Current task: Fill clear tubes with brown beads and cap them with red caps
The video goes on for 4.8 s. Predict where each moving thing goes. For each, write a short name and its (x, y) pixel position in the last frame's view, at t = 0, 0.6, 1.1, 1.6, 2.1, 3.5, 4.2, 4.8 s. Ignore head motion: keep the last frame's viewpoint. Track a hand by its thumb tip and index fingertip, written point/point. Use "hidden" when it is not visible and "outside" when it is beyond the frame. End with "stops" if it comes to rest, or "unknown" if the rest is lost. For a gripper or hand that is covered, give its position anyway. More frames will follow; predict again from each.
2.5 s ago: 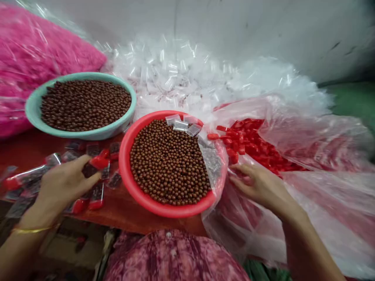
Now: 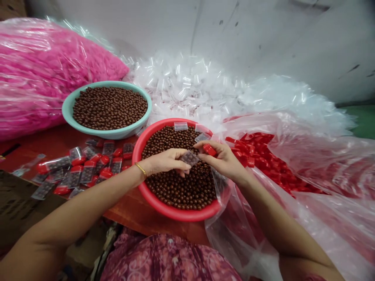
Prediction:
clear plastic tube: (189, 158) (191, 161) (188, 156) (186, 154) (183, 154) (91, 173) hidden hidden
clear plastic tube: (181, 126) (181, 126) (181, 126) (181, 126) (181, 126) (181, 126) (180, 122) (178, 146)
red plastic cap: (209, 150) (206, 148) (203, 146) (191, 147) (188, 151) (103, 172) hidden hidden
left hand: (193, 170)/(192, 165) (194, 172)/(193, 167) (190, 166)/(190, 163) (189, 165)/(189, 159) (187, 162)/(184, 159) (103, 168)/(105, 164) (182, 120)/(190, 129) (179, 151)/(176, 151)
right hand: (199, 155)/(194, 149) (199, 152)/(198, 150) (198, 153)/(195, 146) (200, 156)/(189, 138) (194, 160)/(184, 142) (244, 171)/(247, 170) (247, 170)/(252, 167) (246, 170)/(250, 167)

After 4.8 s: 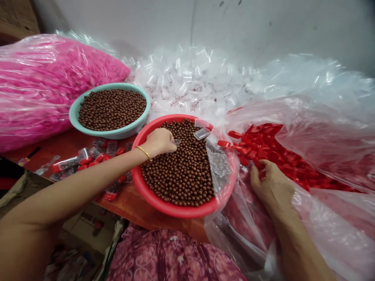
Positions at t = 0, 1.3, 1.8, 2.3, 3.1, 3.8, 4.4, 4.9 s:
clear plastic tube: (176, 143) (184, 153) (187, 152) (185, 157) (186, 154) (183, 153) (187, 162) (183, 168)
red plastic cap: (258, 164) (273, 169) (225, 151) (198, 148) (199, 141) (190, 149) (194, 160) (190, 168)
left hand: (176, 149)/(174, 148) (184, 162)/(188, 155) (194, 161)/(192, 156) (188, 169)/(190, 165) (187, 165)/(189, 160) (186, 163)/(186, 158) (190, 172)/(182, 170) (188, 176)/(185, 173)
right hand: (251, 165)/(257, 162) (275, 167)/(268, 166) (219, 156)/(220, 153) (194, 155)/(193, 155) (196, 150)/(195, 151) (196, 157)/(184, 142) (203, 128)/(181, 133) (189, 136)/(173, 125)

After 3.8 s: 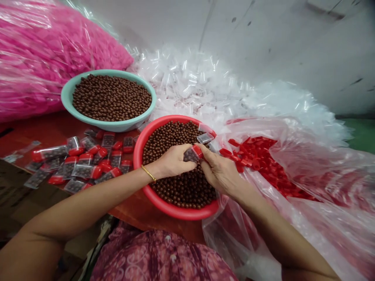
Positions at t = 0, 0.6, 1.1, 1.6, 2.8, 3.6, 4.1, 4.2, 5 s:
clear plastic tube: (191, 155) (195, 164) (192, 170) (94, 163) hidden (106, 165) stops
clear plastic tube: (205, 138) (205, 138) (205, 138) (205, 138) (187, 162) (191, 152) (187, 155) (187, 157) (191, 168)
red plastic cap: (198, 151) (203, 163) (199, 170) (103, 160) hidden (118, 161) stops
red plastic cap: hidden hidden hidden (227, 153) (248, 169) (200, 145) (194, 153) (193, 155) (197, 168)
left hand: (194, 164)/(194, 160) (197, 174)/(190, 171) (194, 177)/(190, 174) (99, 162)/(97, 164) (185, 165)/(192, 167) (197, 162)/(199, 156) (191, 163)/(191, 159) (189, 164)/(190, 161) (191, 175)/(190, 168)
right hand: (203, 160)/(192, 144) (217, 132)/(190, 134) (208, 139)/(185, 126) (229, 158)/(229, 154) (239, 172)/(238, 170) (205, 151)/(195, 141) (201, 163)/(190, 145) (200, 166)/(189, 147) (200, 138)/(190, 125)

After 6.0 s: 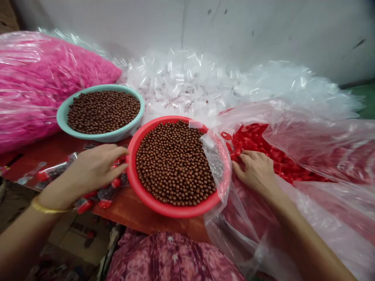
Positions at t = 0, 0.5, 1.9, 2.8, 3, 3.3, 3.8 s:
clear plastic tube: (195, 124) (194, 122) (185, 149) (184, 148) (186, 152) (183, 151) (184, 154)
red plastic cap: hidden (238, 155) (198, 145) (218, 131) (198, 138) (189, 145) (190, 151)
left hand: (139, 156)/(139, 152) (193, 126)/(191, 126) (189, 159)/(192, 152) (191, 156)/(193, 151) (191, 160)/(192, 154) (189, 160)/(188, 155) (186, 165)/(185, 160)
right hand: (234, 160)/(238, 159) (237, 162)/(238, 158) (201, 155)/(202, 152) (208, 132)/(209, 136) (197, 143)/(194, 134) (195, 155)/(184, 136) (192, 165)/(187, 141)

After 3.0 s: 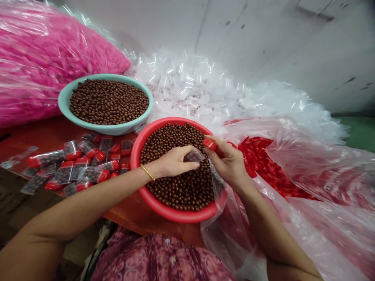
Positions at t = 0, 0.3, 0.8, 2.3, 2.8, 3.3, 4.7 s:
red plastic cap: (209, 144) (199, 150) (199, 156) hidden hidden hidden hidden
red plastic cap: hidden hidden hidden hidden (240, 156) (249, 163) (261, 170)
left hand: (199, 165)/(200, 159) (198, 164)/(196, 160) (193, 169)/(192, 164) unknown
right hand: (207, 149)/(205, 139) (203, 160)/(196, 140) (198, 170)/(196, 145) (248, 159)/(246, 155) (245, 161)/(240, 157) (253, 168)/(244, 162) (264, 175)/(258, 167)

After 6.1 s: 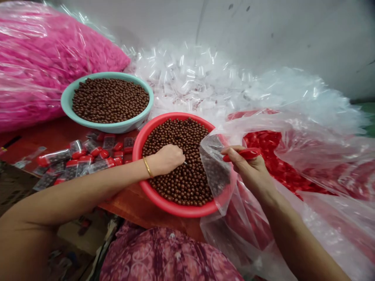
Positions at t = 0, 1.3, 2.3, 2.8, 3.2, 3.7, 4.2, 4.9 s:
clear plastic tube: (183, 160) (187, 144) (186, 150) (185, 152) (187, 149) (188, 153) (188, 156) (188, 158)
red plastic cap: (245, 155) (211, 145) (195, 143) (193, 145) (194, 143) (194, 147) (194, 150) (193, 153)
left hand: (177, 157)/(176, 161) (191, 153)/(193, 151) (192, 157)/(192, 155) (187, 161)/(184, 158) (188, 158)/(185, 155) (186, 160)/(186, 157) (188, 162)/(184, 155) (189, 164)/(186, 159)
right hand: (226, 150)/(222, 154) (207, 150)/(205, 146) (198, 149)/(189, 137) (194, 151)/(187, 138) (196, 150)/(190, 137) (194, 151)/(187, 142) (195, 157)/(187, 143) (195, 155)/(185, 146)

